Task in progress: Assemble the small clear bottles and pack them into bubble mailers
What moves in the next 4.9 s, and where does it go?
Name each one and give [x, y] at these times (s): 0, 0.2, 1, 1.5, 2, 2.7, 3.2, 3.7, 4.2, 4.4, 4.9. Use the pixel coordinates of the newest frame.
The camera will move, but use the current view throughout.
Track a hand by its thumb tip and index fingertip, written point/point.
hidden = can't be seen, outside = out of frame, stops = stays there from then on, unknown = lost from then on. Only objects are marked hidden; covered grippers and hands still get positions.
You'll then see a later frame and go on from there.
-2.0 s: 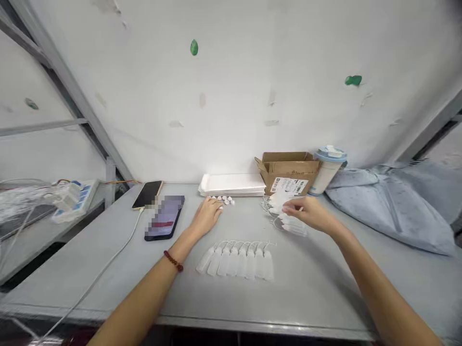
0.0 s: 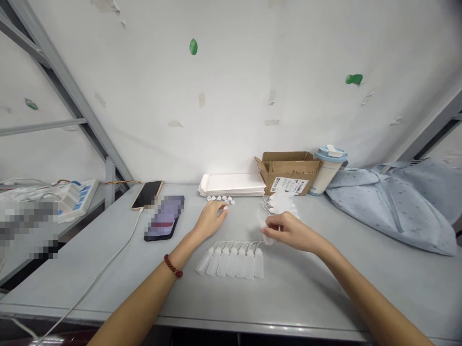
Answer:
small clear dropper bottle: [266, 231] [259, 226] [251, 227] [251, 221] [251, 222] [251, 221] [253, 221] [254, 223] [253, 221] stops
small white bottle cap: [225, 208] [236, 214] [244, 223] stops
left hand: [227, 211]/[230, 207] [238, 216]/[240, 212] [245, 227]/[248, 222] [246, 221]/[246, 223] [248, 226]/[245, 221] [247, 219]/[246, 228] [248, 218]/[248, 226] [251, 226]/[249, 227] [250, 220]/[248, 230] [248, 217]/[245, 233] [248, 218]/[248, 230]
right hand: [263, 230]/[276, 241] [255, 223]/[256, 226] [251, 230]/[245, 224] [253, 224]/[250, 219] [253, 219]/[251, 225] [255, 216]/[253, 223] [257, 213]/[257, 225] [256, 213]/[261, 231] [255, 215]/[253, 219] stops

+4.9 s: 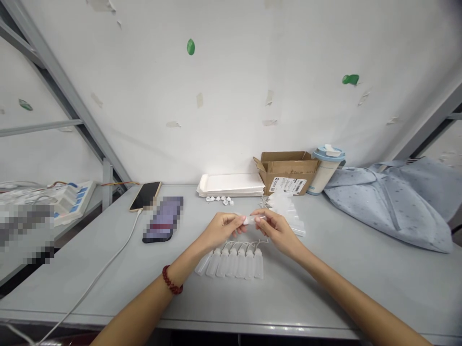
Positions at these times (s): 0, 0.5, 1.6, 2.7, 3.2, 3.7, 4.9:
small clear dropper bottle: [252, 220] [252, 224] [253, 225] [284, 189] [286, 193] [283, 194] [281, 197]
small white bottle cap: [245, 220] [245, 224] [246, 226] [276, 188] [277, 192] [275, 193] hidden
small white bottle cap: hidden hidden hidden hidden [214, 201] [214, 207] [231, 214]
left hand: [247, 219]/[248, 230] [248, 225]/[246, 230] [250, 227]/[246, 237] [208, 205]/[215, 197] [212, 206]/[219, 205] [216, 208]/[219, 208] [234, 214]/[234, 214]
right hand: [255, 217]/[251, 220] [254, 218]/[253, 227] [255, 217]/[256, 226] [290, 189]/[286, 186] [288, 194]/[285, 188] [287, 193]/[281, 187] [264, 263]/[260, 273]

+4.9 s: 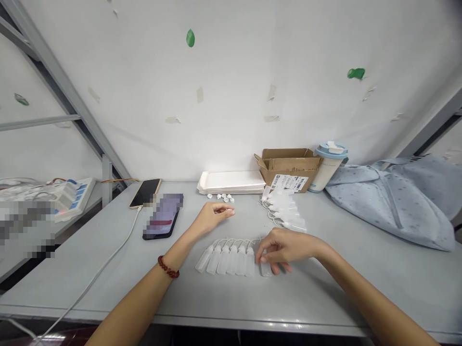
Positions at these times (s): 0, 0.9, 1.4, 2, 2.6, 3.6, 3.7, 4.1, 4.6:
small clear dropper bottle: [264, 264] [252, 226] [250, 225] [251, 224] [251, 224] [252, 218] stops
small white bottle cap: [232, 211] [239, 215] [242, 219] stops
left hand: [235, 212]/[234, 211] [243, 215]/[242, 219] [246, 219]/[245, 225] [247, 224]/[249, 220] [247, 217]/[245, 233] [246, 216]/[244, 229] [246, 217]/[245, 228] [247, 221]/[249, 222] [247, 217]/[248, 230]
right hand: [265, 261]/[261, 270] [255, 229]/[250, 235] [257, 225]/[251, 234] [254, 221]/[258, 224] [255, 220]/[259, 220] [254, 218]/[252, 214] [255, 218]/[250, 216] [255, 218]/[253, 223] [257, 216]/[251, 217]

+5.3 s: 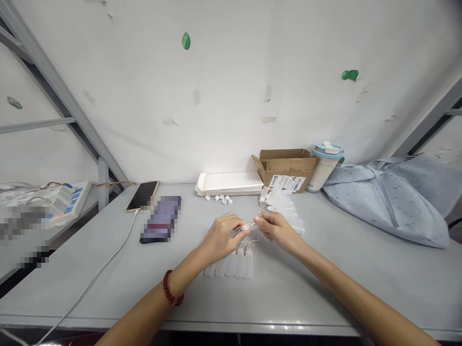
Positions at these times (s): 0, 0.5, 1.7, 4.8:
small clear dropper bottle: [252, 226] [251, 222] [280, 196] hidden
small white bottle cap: [245, 228] [245, 224] [272, 193] hidden
left hand: [248, 229]/[247, 233] [247, 222]/[246, 236] [229, 208]/[234, 201] [230, 214]/[237, 217]
right hand: [253, 217]/[265, 230] [254, 214]/[254, 223] [278, 195]/[274, 188] [246, 253]/[263, 267]

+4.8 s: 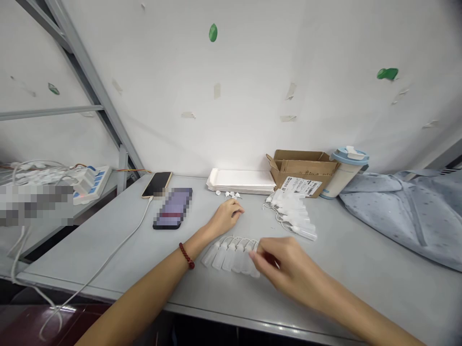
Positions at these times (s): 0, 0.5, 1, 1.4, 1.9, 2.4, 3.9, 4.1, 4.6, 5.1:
small clear dropper bottle: [255, 263] [261, 260] [265, 229] [261, 226] stops
small white bottle cap: [240, 211] [241, 213] [245, 213] [254, 218] [253, 216] [254, 219] stops
left hand: [239, 212]/[246, 215] [239, 213]/[246, 216] [247, 216]/[250, 206] [257, 220]/[256, 214] [254, 218]/[254, 213] [256, 221]/[255, 216] [257, 219]/[255, 221] [257, 221]/[256, 220] [256, 213]/[254, 227] [257, 224]/[258, 225]
right hand: [255, 252]/[272, 269] [262, 262]/[278, 270] [263, 234]/[273, 246] [263, 232]/[268, 242] [266, 226]/[266, 237] [265, 223]/[266, 236] [263, 222]/[262, 222] [264, 221]/[262, 227] [267, 216]/[267, 230] [266, 216]/[271, 235]

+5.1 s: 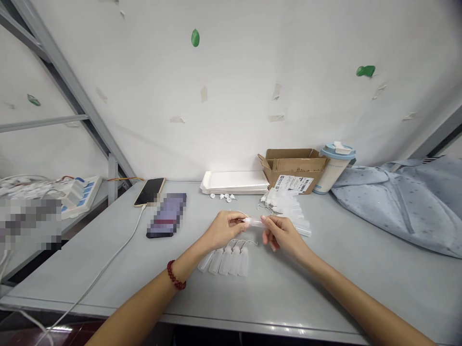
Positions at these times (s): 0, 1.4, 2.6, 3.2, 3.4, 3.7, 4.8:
small clear dropper bottle: [256, 223] [255, 223] [258, 222] [283, 196] stops
small white bottle cap: [248, 222] [247, 222] [250, 222] [274, 194] [274, 194] [274, 194] hidden
left hand: [252, 224]/[253, 225] [253, 221]/[249, 227] [252, 222]/[250, 229] [209, 202]/[219, 196] [209, 203]/[219, 195] [212, 203]/[218, 198] [225, 205]/[229, 199]
right hand: [261, 215]/[267, 234] [260, 223]/[258, 229] [262, 219]/[258, 224] [285, 197]/[282, 191] [286, 197]/[282, 191] [284, 197]/[279, 191] [250, 269]/[243, 276]

